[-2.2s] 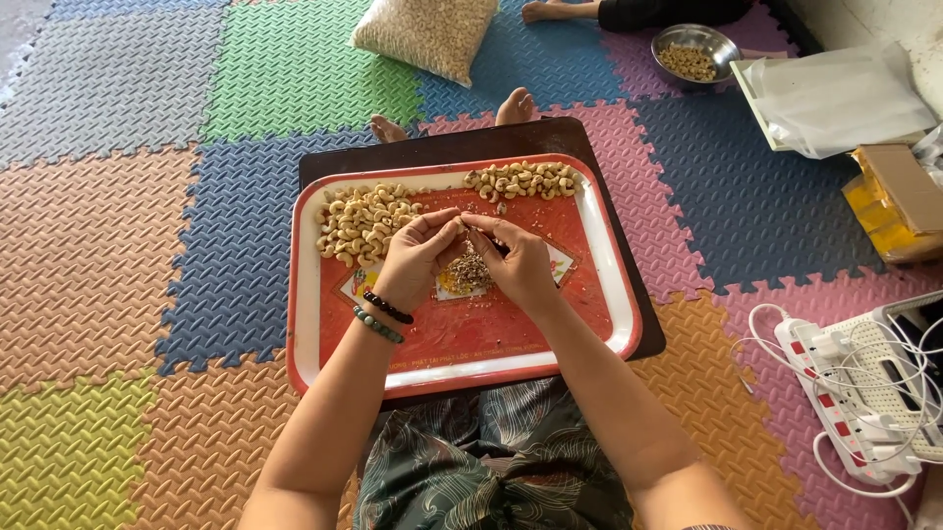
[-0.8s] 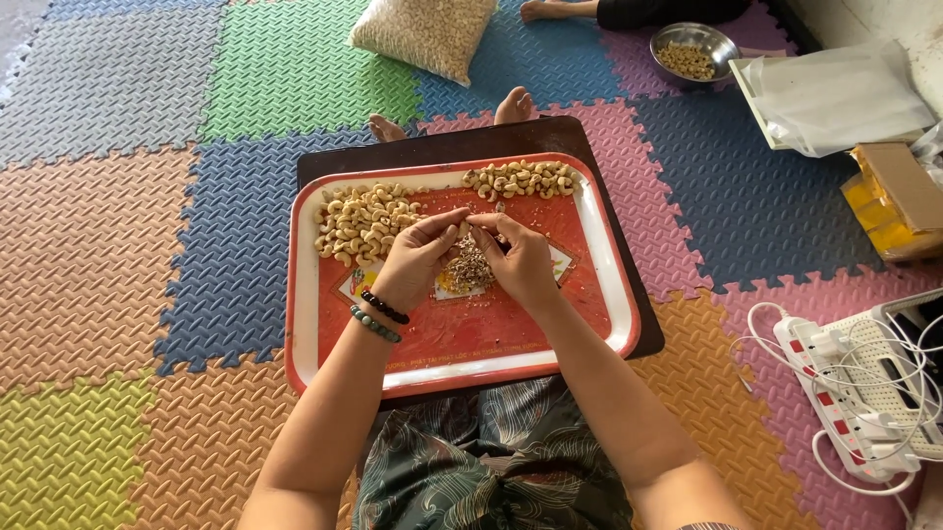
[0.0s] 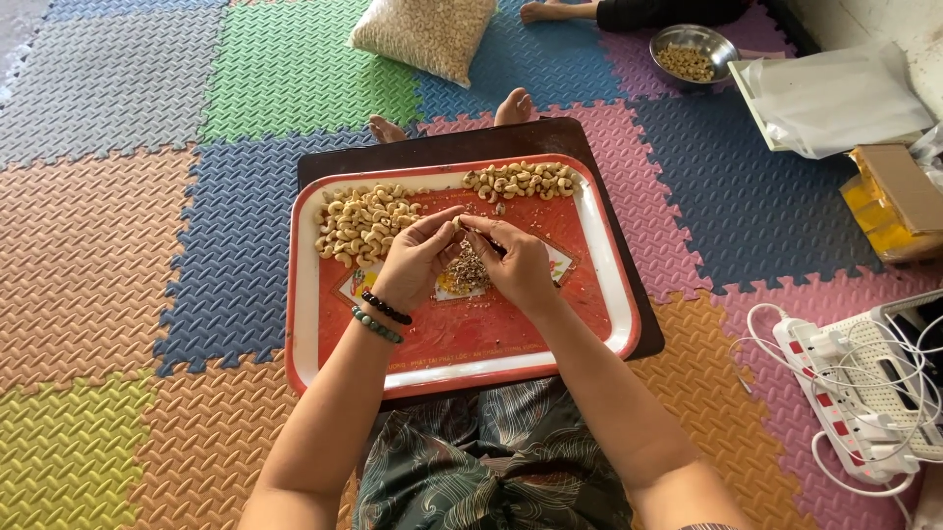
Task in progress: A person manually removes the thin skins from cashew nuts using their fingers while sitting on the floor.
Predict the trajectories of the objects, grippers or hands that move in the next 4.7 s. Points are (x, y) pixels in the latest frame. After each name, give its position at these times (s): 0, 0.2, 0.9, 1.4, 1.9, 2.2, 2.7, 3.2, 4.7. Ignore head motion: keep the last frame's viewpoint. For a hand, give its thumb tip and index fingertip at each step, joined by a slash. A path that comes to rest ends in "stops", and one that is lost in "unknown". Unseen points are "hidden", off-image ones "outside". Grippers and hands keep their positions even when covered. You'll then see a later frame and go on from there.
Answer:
cashew nut with brown skin: hidden hidden hidden hidden hidden (519, 201) (473, 225) (456, 215) (467, 223)
small black peeling knife: (494, 243) (494, 243) (497, 242) (500, 239) (552, 235) (578, 233) (498, 229) (498, 238) (502, 236)
left hand: (448, 224)/(456, 207) (449, 224)/(456, 208) (452, 229)/(456, 208) (442, 225)/(450, 203) (391, 201)/(395, 181) (408, 208)/(409, 191) (460, 227)/(467, 217) (451, 225)/(452, 206) (461, 233)/(460, 216)
right hand: (466, 236)/(459, 221) (466, 232)/(460, 219) (469, 235)/(462, 221) (472, 227)/(465, 213) (551, 182)/(562, 146) (520, 207)/(507, 161) (471, 232)/(470, 185) (472, 230)/(465, 208) (476, 227)/(467, 219)

